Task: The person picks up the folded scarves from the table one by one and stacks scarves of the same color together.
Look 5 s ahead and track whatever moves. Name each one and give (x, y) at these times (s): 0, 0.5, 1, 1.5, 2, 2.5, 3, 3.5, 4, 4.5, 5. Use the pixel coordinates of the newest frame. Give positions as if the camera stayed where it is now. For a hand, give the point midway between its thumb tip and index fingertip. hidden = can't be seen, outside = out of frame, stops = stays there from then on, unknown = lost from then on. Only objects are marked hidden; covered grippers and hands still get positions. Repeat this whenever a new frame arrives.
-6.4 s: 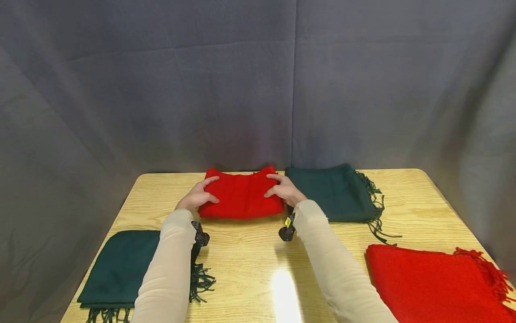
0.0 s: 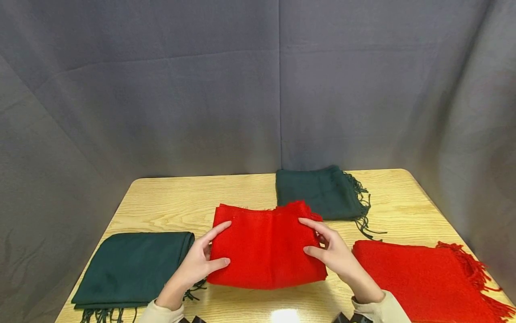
folded red fringed scarf: (267, 248) (268, 256) (270, 262) (270, 266) (271, 270) stops
left hand: (234, 236) (236, 244) (241, 247) (243, 248) (242, 251) (235, 253) (229, 249) (260, 246) (281, 245) (304, 246) (320, 248)
right hand: (299, 230) (298, 238) (299, 242) (299, 246) (301, 251) (304, 254) (315, 252) (332, 250) (347, 252) (359, 249) (378, 248)

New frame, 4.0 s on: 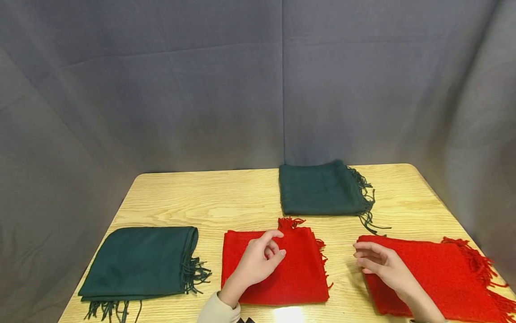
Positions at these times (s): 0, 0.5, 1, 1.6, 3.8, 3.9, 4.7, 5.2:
left hand: (284, 240) (307, 241) (323, 244) (342, 246) (369, 259) (369, 260) stops
right hand: (350, 248) (363, 245) (382, 244) (404, 246) (438, 251) (437, 251) (428, 249) (422, 255)

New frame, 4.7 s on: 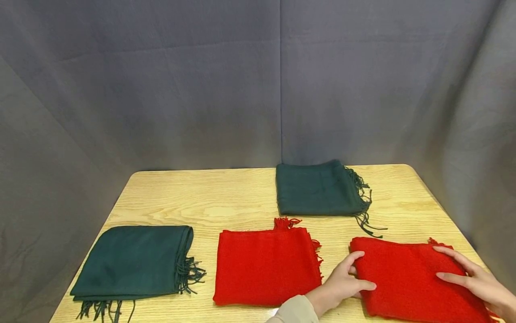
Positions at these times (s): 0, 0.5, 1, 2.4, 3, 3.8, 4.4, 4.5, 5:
left hand: (365, 263) (367, 264) (373, 268) (373, 266) (370, 262) (371, 254) (368, 251) (368, 251) (364, 249)

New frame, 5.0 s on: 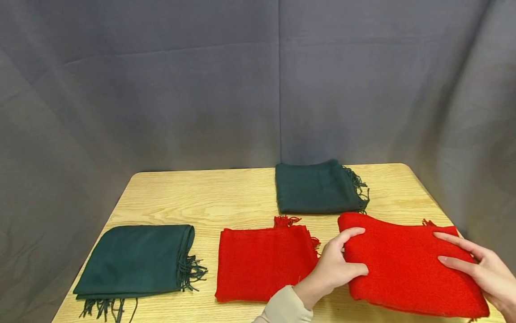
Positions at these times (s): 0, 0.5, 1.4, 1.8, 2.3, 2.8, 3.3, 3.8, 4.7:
thick folded red fringed scarf: (410, 266) (404, 263) (389, 258) (380, 256) (365, 256) (350, 253) (336, 250) (323, 250) (300, 248)
left hand: (362, 244) (356, 241) (338, 233) (329, 232) (316, 231) (303, 229) (289, 228) (277, 229) (258, 229)
right hand: (426, 239) (423, 235) (412, 229) (405, 228) (392, 230) (379, 228) (365, 226) (352, 224) (330, 223)

